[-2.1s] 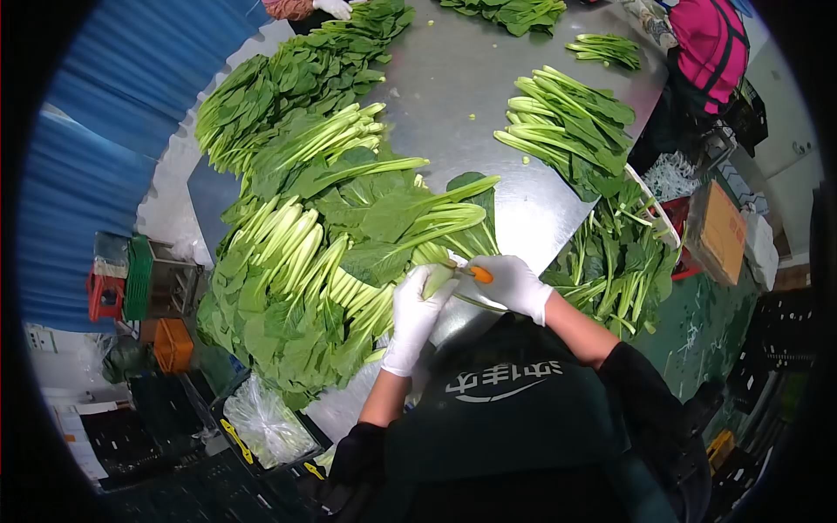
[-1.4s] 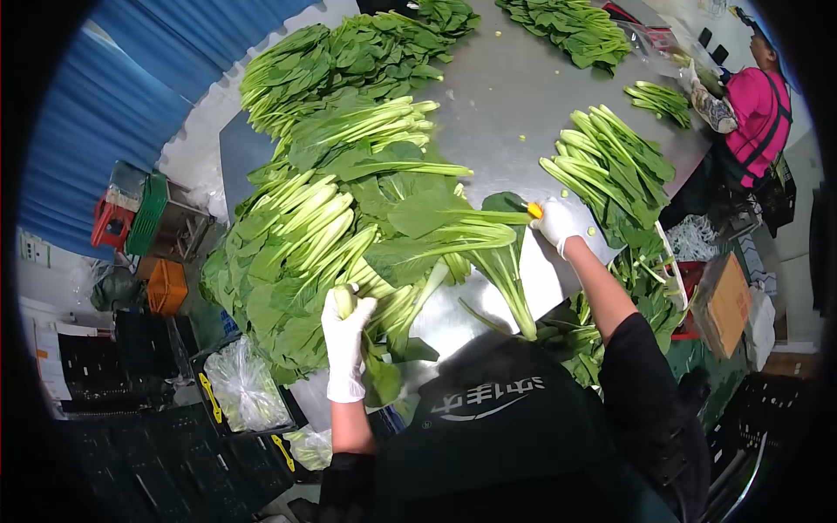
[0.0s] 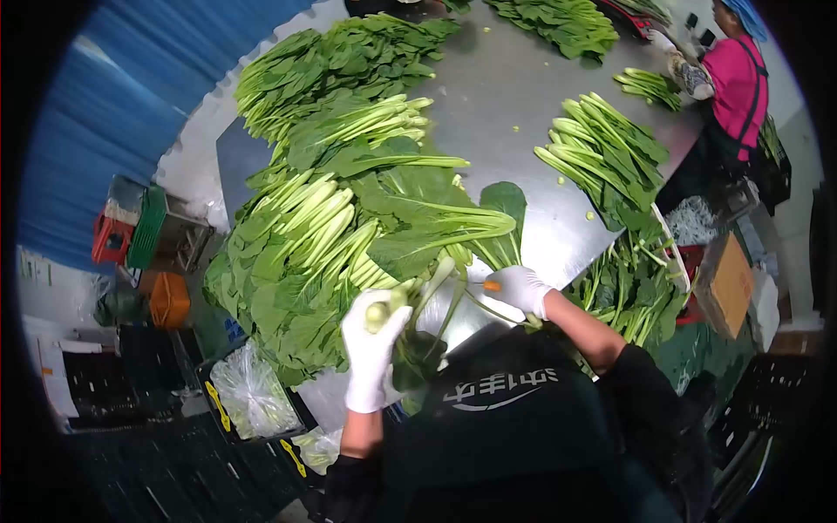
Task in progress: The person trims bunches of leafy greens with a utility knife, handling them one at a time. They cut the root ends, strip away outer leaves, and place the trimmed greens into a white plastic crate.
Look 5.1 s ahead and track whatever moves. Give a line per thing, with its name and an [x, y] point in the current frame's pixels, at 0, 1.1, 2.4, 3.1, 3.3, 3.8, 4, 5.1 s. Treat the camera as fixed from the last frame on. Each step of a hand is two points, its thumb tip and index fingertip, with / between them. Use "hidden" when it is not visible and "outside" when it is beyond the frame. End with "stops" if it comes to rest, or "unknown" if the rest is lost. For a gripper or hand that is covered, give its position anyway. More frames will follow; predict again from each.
orange utility knife: [490, 285] [526, 263] [465, 244] [638, 266] [604, 254] [587, 185] [603, 170] [612, 172]
bunch of leafy greens: [390, 320] [473, 278] [424, 293] [371, 271] [405, 262] [581, 184] [598, 180] [623, 142]
bunch of leafy greens: [501, 248] [501, 248] [501, 248] [501, 248] [501, 248] [501, 248] [501, 248] [517, 208]
left hand: [406, 310]/[393, 299] [478, 281]/[470, 257] [446, 281]/[425, 257] [295, 196]/[312, 188] [331, 186]/[346, 177] [456, 222]/[456, 210] [432, 258]/[436, 252] [531, 298]/[543, 293]
right hand: [489, 291]/[490, 283] [502, 283]/[494, 263] [436, 256]/[429, 250] [628, 280]/[641, 258] [584, 261]/[588, 242] [582, 201]/[580, 171] [597, 177]/[601, 153] [601, 178]/[611, 152]

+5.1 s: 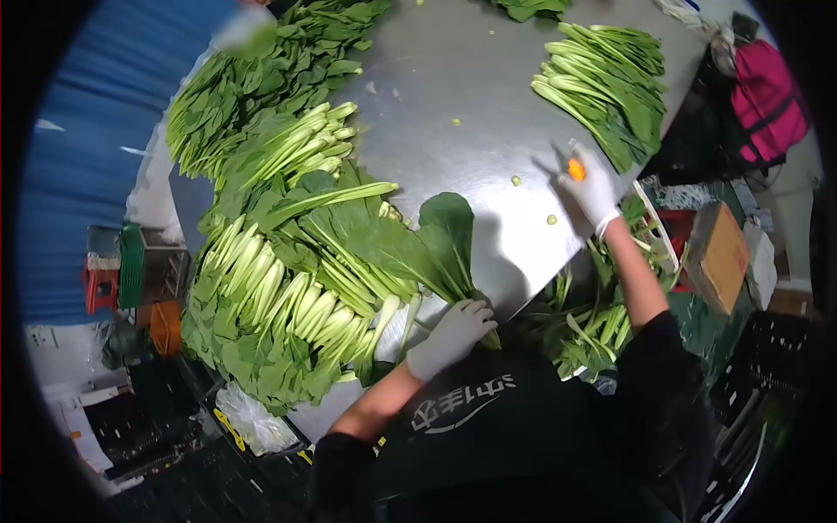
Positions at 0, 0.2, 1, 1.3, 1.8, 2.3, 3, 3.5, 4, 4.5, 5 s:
orange utility knife: [575, 170] [571, 248] [446, 320] [444, 317] [406, 337] [411, 193] [430, 331] [427, 333] [413, 276] [441, 332] [433, 341]
bunch of leafy greens: [434, 268] [420, 268] [404, 318] [390, 349] [390, 364] [342, 358] [341, 356] [384, 327] [340, 358] [342, 339] [380, 338]
left hand: [481, 330]/[495, 323] [500, 325]/[503, 317] [396, 350]/[390, 331] [377, 343]/[392, 322] [400, 373]/[405, 351] [342, 368]/[330, 355] [388, 360]/[380, 345] [382, 350]/[372, 340] [345, 367]/[331, 359] [396, 372]/[390, 355] [382, 367]/[372, 345]
right hand: [562, 179]/[574, 144] [554, 250]/[555, 236] [443, 330]/[446, 313] [423, 335]/[415, 318] [394, 363]/[389, 352] [398, 206]/[401, 180] [411, 346]/[413, 347] [420, 340]/[417, 321] [408, 292]/[410, 277] [424, 351]/[413, 341] [427, 350]/[419, 328]

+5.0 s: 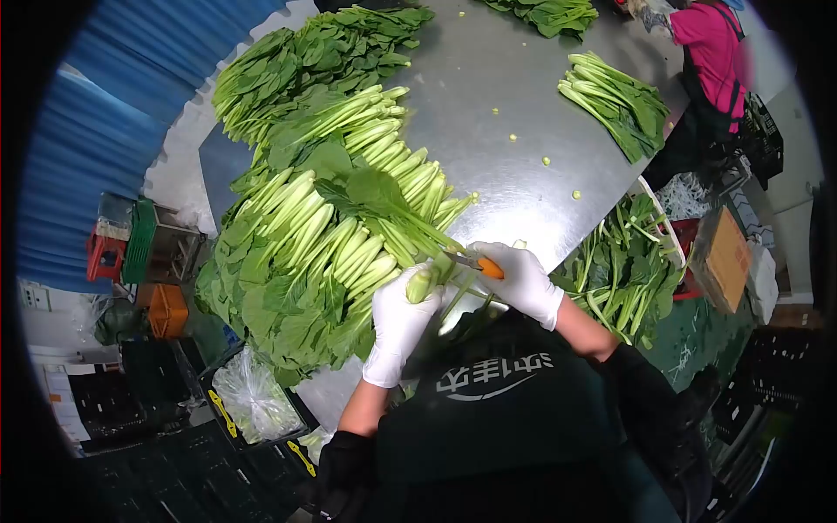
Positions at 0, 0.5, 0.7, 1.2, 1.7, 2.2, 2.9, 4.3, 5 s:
orange utility knife: [488, 267] [485, 252] [456, 247] [473, 230] [492, 231] [507, 266] [492, 259] [530, 225] [575, 147]
bunch of leafy greens: [424, 284] [431, 298] [422, 297] [330, 295] [377, 294] [383, 279] [420, 307] [351, 283] [555, 156]
left hand: [438, 290]/[429, 268] [441, 296]/[434, 274] [428, 284]/[417, 261] [252, 287]/[258, 274] [379, 298]/[365, 277] [451, 304]/[456, 288] [444, 320]/[436, 297] [262, 263]/[260, 246] [438, 221]/[441, 209]
right hand: [482, 276]/[475, 255] [461, 260]/[452, 256] [438, 262]/[432, 256] [468, 240]/[466, 232] [475, 239]/[473, 240] [489, 275]/[492, 284] [492, 273]/[494, 267] [517, 238]/[515, 228] [572, 165]/[572, 147]

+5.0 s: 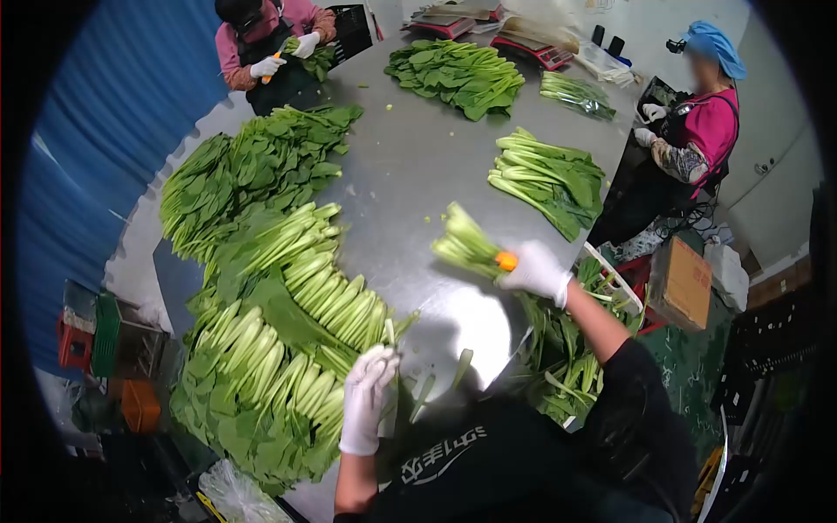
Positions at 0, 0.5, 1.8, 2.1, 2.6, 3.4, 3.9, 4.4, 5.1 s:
orange utility knife: [505, 261] [443, 209] [465, 402] [580, 365] [541, 344] [639, 342] [448, 385] [406, 413] [398, 391]
bunch of leafy greens: [490, 259] [548, 224] [548, 224] [548, 224] [548, 224] [548, 224] hidden hidden hidden
bunch of leafy greens: hidden hidden hidden hidden hidden [301, 425] [299, 446] [364, 429] [279, 424]
loose outer leaves: [455, 382] [455, 382] [457, 402] [521, 376] hidden hidden hidden hidden hidden
loose long-stemmed leaf: [402, 397] [402, 397] [402, 397] [419, 383] hidden hidden hidden hidden hidden
left hand: [379, 364]/[381, 348] [383, 381]/[383, 371] [392, 446]/[384, 442] [429, 403]/[422, 398] [381, 371]/[376, 365] [352, 391]/[336, 382] [345, 417]/[334, 410] [378, 429]/[362, 419] [309, 369]/[291, 366]
right hand: [503, 283]/[503, 260] [433, 213]/[435, 206] [462, 413]/[457, 402] [581, 372]/[581, 358] [540, 351]/[538, 334] [630, 352]/[632, 342] [440, 393]/[434, 375] [404, 418]/[394, 405] [390, 402]/[389, 395]

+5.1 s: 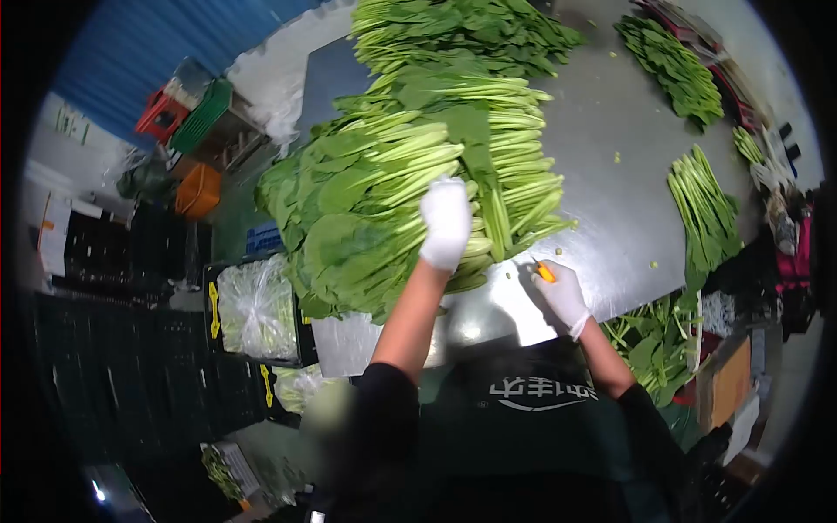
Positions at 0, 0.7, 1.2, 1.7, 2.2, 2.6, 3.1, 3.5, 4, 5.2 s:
orange utility knife: [544, 272] [531, 287] [521, 270] [496, 223] [480, 206] [539, 266] [671, 313] [552, 288] [524, 284] [658, 304]
bunch of leafy greens: [392, 242] [489, 283] [490, 313] [419, 301] [407, 328] [427, 305] [402, 279] [444, 283] [482, 281] [500, 231]
left hand: [465, 205]/[450, 191] [494, 284]/[489, 273] [490, 287]/[497, 274] [442, 306]/[435, 299] [440, 327]/[428, 321] [495, 303]/[494, 287] [461, 262]/[463, 252] [484, 278]/[474, 261] [494, 287]/[484, 267] [418, 159]/[421, 134]
right hand: [532, 277]/[530, 272] [524, 294]/[525, 274] [499, 278]/[495, 269] [497, 231]/[492, 204] [471, 219]/[471, 202] [518, 272]/[521, 273] [658, 322]/[661, 314] [539, 290]/[542, 271] [520, 293]/[518, 278] [644, 317]/[658, 293]

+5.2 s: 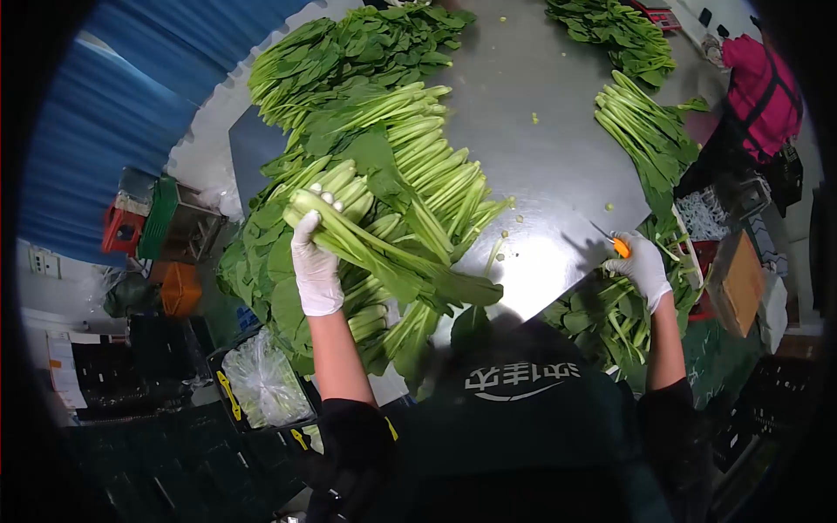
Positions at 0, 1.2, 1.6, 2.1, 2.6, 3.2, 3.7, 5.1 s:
orange utility knife: [620, 247] [594, 259] [560, 235] [651, 126] [460, 247] [489, 266] [463, 287] [507, 276]
bunch of leafy greens: [386, 259] [471, 231] [568, 220] [643, 128] [629, 147] stops
leafy green stalk: [408, 203] [408, 203] [408, 203] [408, 203] [407, 204] [376, 244] [400, 300] [372, 366]
small leafy green stalk: hidden hidden hidden hidden hidden [381, 206] [381, 206] [430, 273]
left hand: [313, 214]/[314, 189] [467, 214]/[459, 197] [545, 185]/[538, 177] [487, 288]/[484, 279] [438, 316]/[433, 305] [415, 317]/[416, 305] [416, 302]/[407, 288] [430, 350]/[426, 351]
right hand: [610, 265]/[616, 237] [592, 273]/[588, 260] [546, 252]/[540, 237] [646, 135]/[651, 115] [450, 257]/[452, 238] [473, 267]/[467, 265] [448, 293]/[449, 282] [500, 282]/[492, 270]

